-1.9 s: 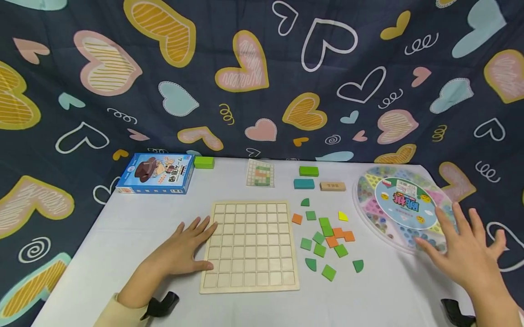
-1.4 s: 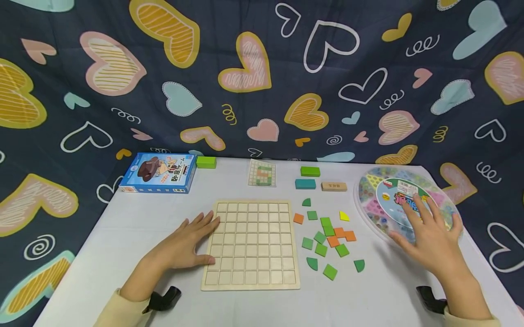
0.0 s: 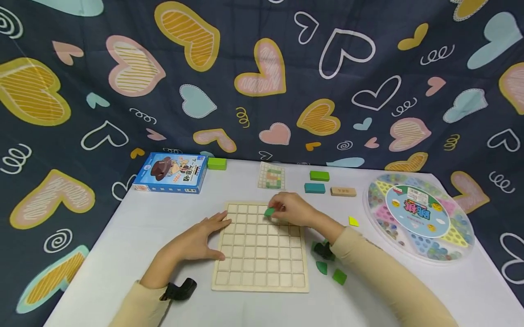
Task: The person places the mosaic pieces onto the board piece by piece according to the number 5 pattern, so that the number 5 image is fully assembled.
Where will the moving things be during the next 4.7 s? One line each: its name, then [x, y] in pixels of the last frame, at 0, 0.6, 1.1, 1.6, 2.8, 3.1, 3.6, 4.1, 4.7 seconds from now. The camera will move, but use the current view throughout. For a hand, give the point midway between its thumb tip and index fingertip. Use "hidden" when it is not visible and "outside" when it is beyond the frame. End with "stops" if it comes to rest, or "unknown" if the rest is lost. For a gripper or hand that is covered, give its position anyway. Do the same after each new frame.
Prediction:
dark green quarter-circle tile: [269, 213] [252, 219] stops
orange square tile: [309, 222] [309, 222] [309, 222] [298, 219] [251, 228] stops
orange square tile: [348, 237] [348, 237] [348, 237] [348, 237] [348, 237] [347, 235] [262, 238] [250, 238] [251, 238]
right hand: [268, 212] [249, 220] [302, 213] [293, 222] [343, 230] [342, 235] [261, 238] [252, 238] [335, 246]

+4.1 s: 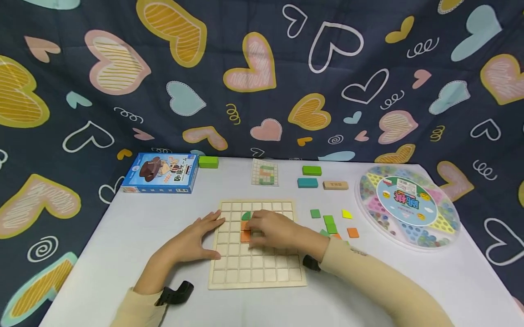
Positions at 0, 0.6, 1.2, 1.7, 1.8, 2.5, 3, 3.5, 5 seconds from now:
orange square tile: [336, 237] [336, 238] [316, 233] [257, 237] stops
orange square tile: [353, 233] [353, 233] [353, 233] [353, 233] [353, 233] [353, 233] [303, 232] [269, 236] [269, 236]
dark green square tile: [315, 213] [315, 213] [315, 213] [315, 213] [315, 213] [315, 213] [315, 213] [315, 213] [257, 216]
right hand: [247, 236] [330, 239] [309, 235] [252, 239] [251, 240] [347, 230] [301, 233] [265, 237] [253, 217]

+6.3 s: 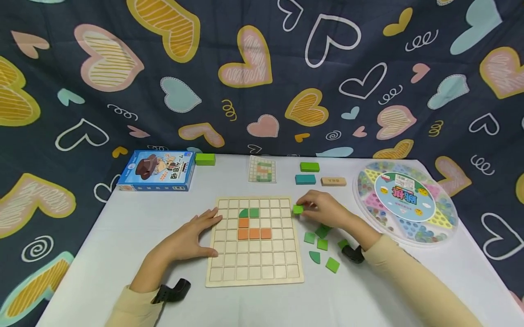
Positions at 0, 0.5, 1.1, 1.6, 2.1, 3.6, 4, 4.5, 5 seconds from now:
light green square tile: [298, 209] [264, 212] stops
light green square tile: [327, 224] [327, 224] [327, 224] [309, 214] [274, 212] stops
yellow quarter-circle tile: [344, 210] [344, 210] [344, 210] [344, 210] [344, 210] [298, 224] [276, 232] stops
right hand: [296, 210] [262, 213] [315, 219] [306, 217] [270, 214] [297, 221] [272, 231] [285, 223] [304, 237]

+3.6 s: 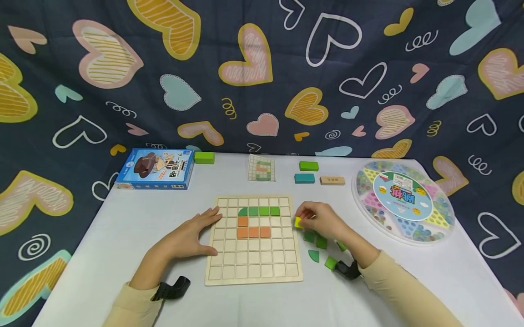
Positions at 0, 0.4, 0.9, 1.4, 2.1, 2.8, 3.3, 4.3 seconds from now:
yellow quarter-circle tile: [298, 223] [275, 231] stops
dark green square tile: [309, 236] [309, 236] [309, 236] [307, 234] [278, 243] stops
dark green square tile: [321, 230] [321, 230] [321, 230] [321, 230] [321, 230] [321, 230] [324, 231] [278, 255]
right hand: [296, 220] [271, 230] [284, 222] [304, 236] [275, 244] [318, 230] [319, 232] [272, 258]

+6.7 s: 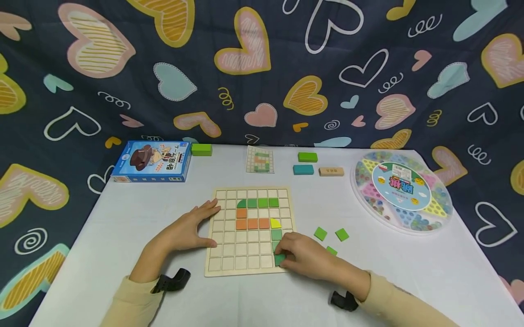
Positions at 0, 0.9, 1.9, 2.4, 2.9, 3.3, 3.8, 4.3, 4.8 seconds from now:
light green square tile: [320, 233] [321, 235] [265, 260] stops
light green square tile: [341, 234] [341, 234] [341, 234] [341, 234] [336, 234] [275, 257] [253, 262] stops
right hand: [274, 261] [317, 234] [261, 263] [320, 234] [332, 237] [272, 259] [247, 265] [298, 245] [308, 246]

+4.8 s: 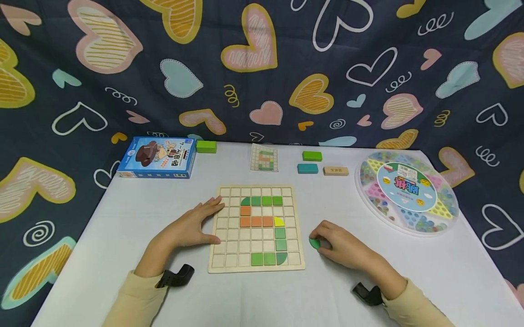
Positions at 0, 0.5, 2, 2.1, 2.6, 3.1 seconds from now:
dark green quarter-circle tile: [314, 243] [301, 247] [244, 259] stops
light green square tile: [333, 252] [333, 252] [333, 252] [333, 252] [334, 252] [310, 247]
right hand: [311, 245] [297, 249] [242, 256] [250, 251] [328, 254] [311, 250]

